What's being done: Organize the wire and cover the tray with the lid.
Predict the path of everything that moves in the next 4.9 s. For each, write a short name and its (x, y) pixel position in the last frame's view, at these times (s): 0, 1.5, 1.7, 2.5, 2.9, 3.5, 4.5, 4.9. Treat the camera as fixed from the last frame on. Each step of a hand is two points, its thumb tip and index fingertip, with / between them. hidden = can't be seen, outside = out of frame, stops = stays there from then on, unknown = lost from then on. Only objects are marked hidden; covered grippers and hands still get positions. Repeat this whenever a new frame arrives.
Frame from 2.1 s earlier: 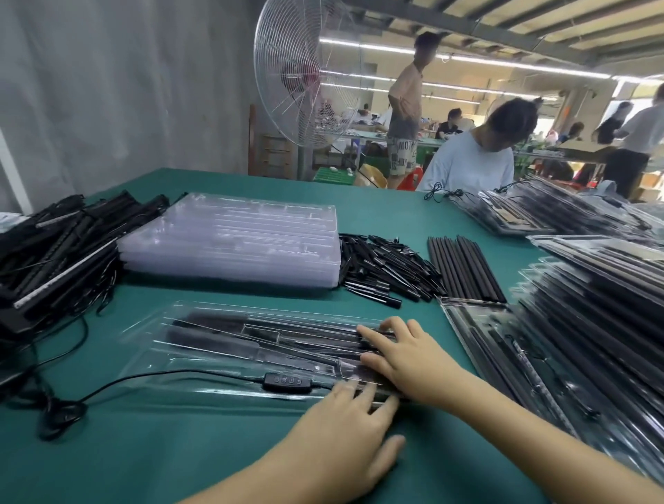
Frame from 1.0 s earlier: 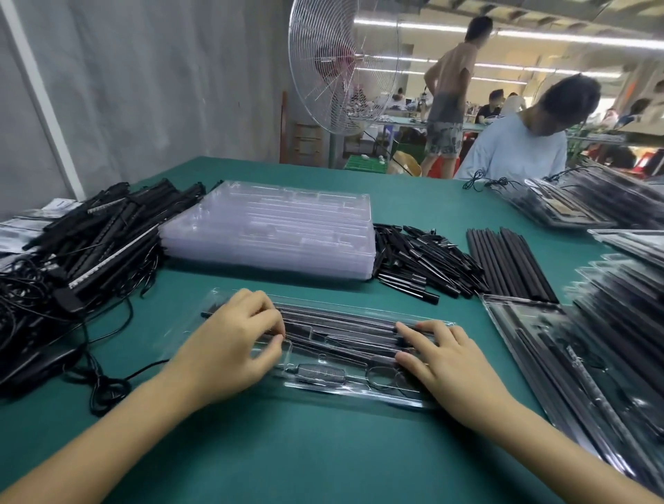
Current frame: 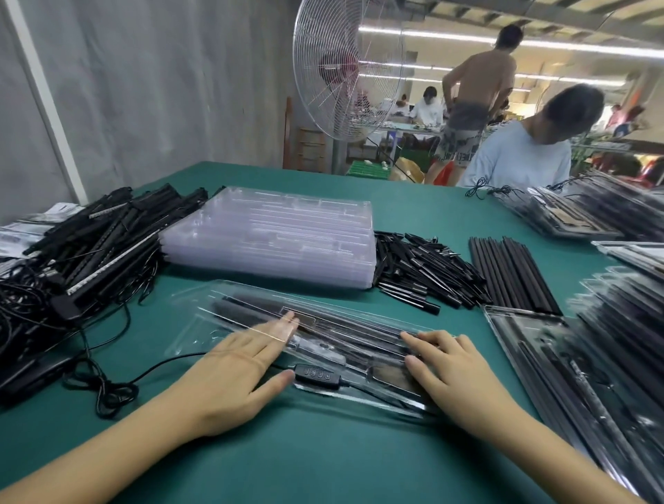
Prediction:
clear clamshell tray with black rods: (311, 348) (316, 352) (309, 353) (308, 339) (302, 334) (303, 344) (304, 332) (310, 331)
black wire with inline controller: (316, 377) (316, 377) (316, 377) (314, 367) (311, 359) (309, 362) (315, 352) (314, 349)
left hand: (290, 373)/(295, 311) (298, 351)/(318, 319) (295, 366)/(316, 330) (299, 391)/(307, 313) (302, 381)/(311, 311) (300, 380)/(312, 316) (303, 373)/(300, 304) (322, 350)/(287, 335)
right hand: (405, 350)/(397, 321) (397, 359)/(390, 326) (405, 354)/(392, 331) (444, 364)/(438, 354) (436, 350)/(431, 355) (437, 365)/(454, 376) (437, 321)/(443, 349) (373, 323)/(353, 350)

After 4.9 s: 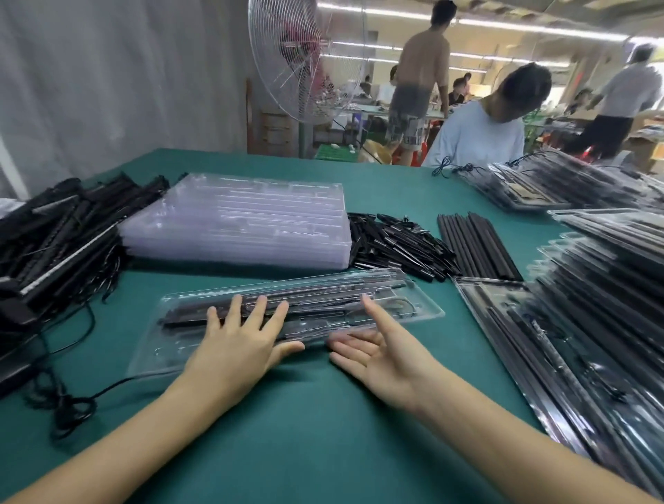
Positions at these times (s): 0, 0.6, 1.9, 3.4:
clear clamshell tray with black rods: (290, 314) (333, 303) (329, 294) (327, 304)
black wire with inline controller: (296, 330) (327, 329) (331, 325) (310, 320)
left hand: (304, 330)/(267, 320) (330, 341)/(325, 329) (345, 309)/(338, 312) (304, 301)/(315, 321)
right hand: (353, 300)/(334, 328) (319, 314)/(322, 309) (330, 303)/(339, 308) (399, 300)/(394, 309)

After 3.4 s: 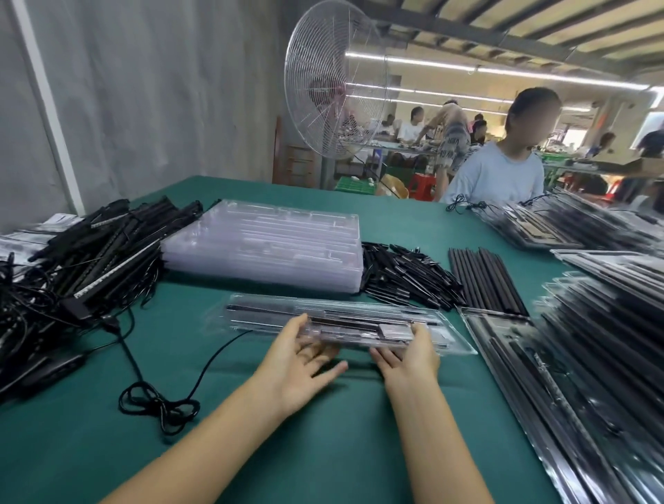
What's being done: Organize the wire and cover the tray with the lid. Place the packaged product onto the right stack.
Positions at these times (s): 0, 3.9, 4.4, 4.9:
clear clamshell tray with black rods: (337, 322) (556, 409) (572, 412) (530, 362)
black wire with inline controller: (322, 335) (610, 430) (618, 419) hidden
left hand: (317, 318)/(326, 336) (562, 411)/(500, 376) (585, 424)/(523, 431) (314, 250)/(314, 254)

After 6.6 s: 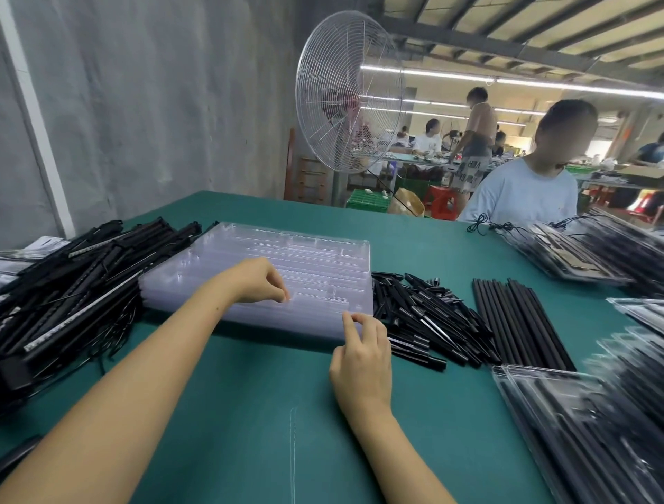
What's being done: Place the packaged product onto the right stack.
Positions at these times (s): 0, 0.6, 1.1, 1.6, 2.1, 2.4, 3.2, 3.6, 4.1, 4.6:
empty clear clamshell tray: (268, 265) (268, 265) (268, 265) (268, 265) (266, 263) (269, 261) (268, 245) (262, 206) (264, 195) (265, 160)
left hand: (284, 297)/(288, 299) (268, 287)/(278, 293) (263, 286)/(277, 290) (319, 301)/(318, 301) (315, 299)/(325, 308) (324, 261)/(328, 269) (326, 230)/(338, 234) (305, 151)/(305, 158) (314, 165)/(310, 160) (277, 112)/(268, 97)
right hand: (346, 362)/(347, 326) (343, 368)/(346, 327) (335, 370)/(336, 328) (324, 371)/(332, 326) (323, 365)/(327, 324) (344, 346)/(332, 334) (302, 299)/(337, 280) (327, 284)/(340, 286) (323, 274)/(341, 267) (324, 278)/(342, 262)

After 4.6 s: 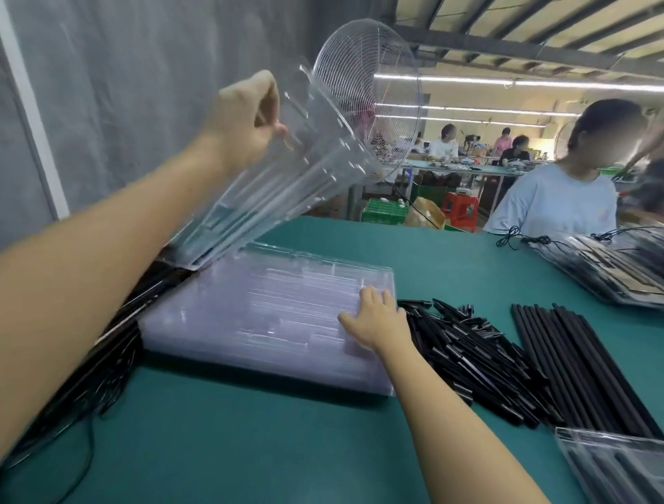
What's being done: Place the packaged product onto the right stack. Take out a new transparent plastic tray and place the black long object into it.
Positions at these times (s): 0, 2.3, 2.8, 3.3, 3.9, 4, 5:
empty clear clamshell tray: (275, 182) hidden (220, 271) (334, 472) (342, 466) (347, 454) (348, 453)

